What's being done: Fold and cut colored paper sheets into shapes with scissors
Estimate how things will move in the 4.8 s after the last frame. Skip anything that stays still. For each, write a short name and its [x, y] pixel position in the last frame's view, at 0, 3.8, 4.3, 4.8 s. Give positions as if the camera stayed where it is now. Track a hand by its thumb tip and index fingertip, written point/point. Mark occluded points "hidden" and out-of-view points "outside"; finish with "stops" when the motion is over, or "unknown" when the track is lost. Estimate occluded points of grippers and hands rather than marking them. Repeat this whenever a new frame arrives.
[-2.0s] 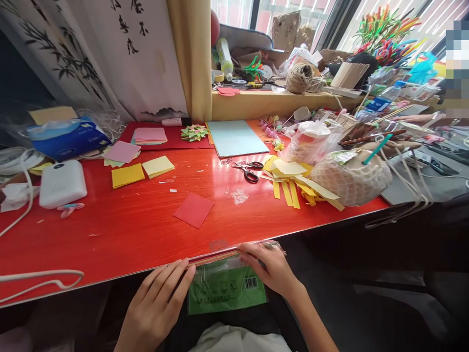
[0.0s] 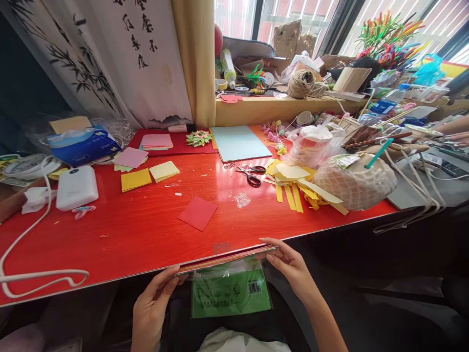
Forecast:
green plastic paper package: [229, 282] [75, 135] stops
left hand: [177, 278]/[177, 269] [215, 157]/[219, 147] [228, 159]/[226, 154] [225, 158]/[226, 151]

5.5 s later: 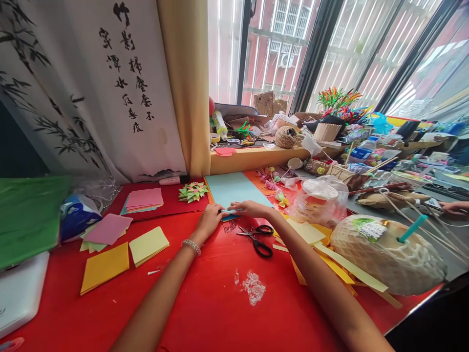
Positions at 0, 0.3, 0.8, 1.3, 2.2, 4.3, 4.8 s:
red paper square: [194, 340] [194, 340] [194, 340] [194, 340] [194, 340] hidden [125, 223]
left hand: [226, 211]/[226, 213] [222, 207]/[223, 204] [221, 210]/[223, 202] [223, 207]/[225, 213] [225, 214]/[226, 212] unknown
right hand: [234, 214]/[226, 210] [234, 204]/[232, 208] [233, 203]/[233, 207] [234, 217]/[228, 211] [230, 218]/[226, 204] [229, 214]/[225, 205] [229, 213]/[225, 204]

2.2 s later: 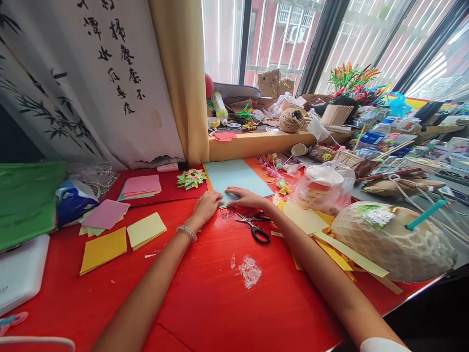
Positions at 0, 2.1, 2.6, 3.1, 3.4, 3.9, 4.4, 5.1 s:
red paper square: [189, 319] hidden [122, 209] stops
right hand: [228, 205]/[225, 191] [227, 200]/[223, 192] [227, 200]/[223, 191] [231, 199]/[225, 191] [235, 195]/[227, 186] [241, 185]/[236, 183] [243, 205]/[233, 193] [246, 195]/[238, 192]

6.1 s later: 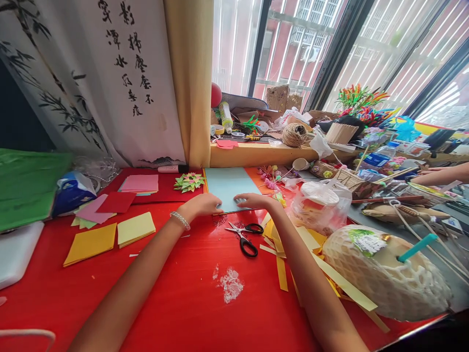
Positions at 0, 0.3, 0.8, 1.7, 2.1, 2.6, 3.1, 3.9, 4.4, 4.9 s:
right hand: [240, 206]/[234, 201] [239, 206]/[233, 201] [233, 207]/[230, 196] [222, 207]/[224, 191] [221, 209]/[225, 190] [221, 215]/[223, 195] [220, 214]/[222, 196] [222, 211]/[222, 196] unknown

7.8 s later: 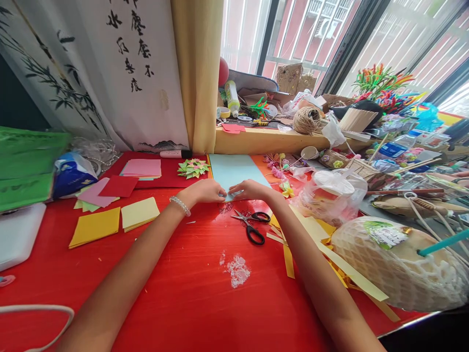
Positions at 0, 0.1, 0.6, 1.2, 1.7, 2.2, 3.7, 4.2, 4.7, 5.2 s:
left hand: [224, 199]/[224, 202] [224, 200]/[224, 202] [224, 197]/[219, 204] [225, 183]/[223, 188] [230, 199]/[227, 198] [228, 199]/[227, 197] [223, 185]/[221, 189] [219, 173]/[217, 177] [229, 187]/[228, 190] [229, 190]/[229, 190]
right hand: [235, 199]/[228, 195] [235, 199]/[227, 195] [235, 199]/[228, 196] [232, 187]/[232, 188] [229, 198]/[227, 194] [228, 202]/[227, 196] [230, 190]/[227, 186] [220, 176]/[221, 189] [230, 180]/[222, 186] [228, 183]/[221, 185]

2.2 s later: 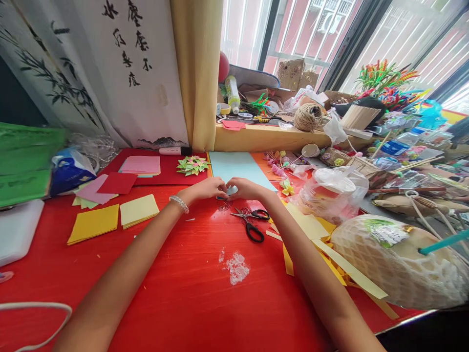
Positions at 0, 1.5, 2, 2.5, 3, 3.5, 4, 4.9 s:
left hand: [228, 196]/[227, 195] [222, 183]/[220, 186] [218, 171]/[216, 174] [229, 184]/[227, 188] [228, 187]/[228, 188] stops
right hand: [228, 200]/[227, 193] [230, 188]/[227, 184] [220, 173]/[221, 187] [230, 177]/[221, 183] [228, 180]/[220, 182] [229, 179]/[223, 183] [226, 185]/[220, 183] [226, 185]/[222, 185]

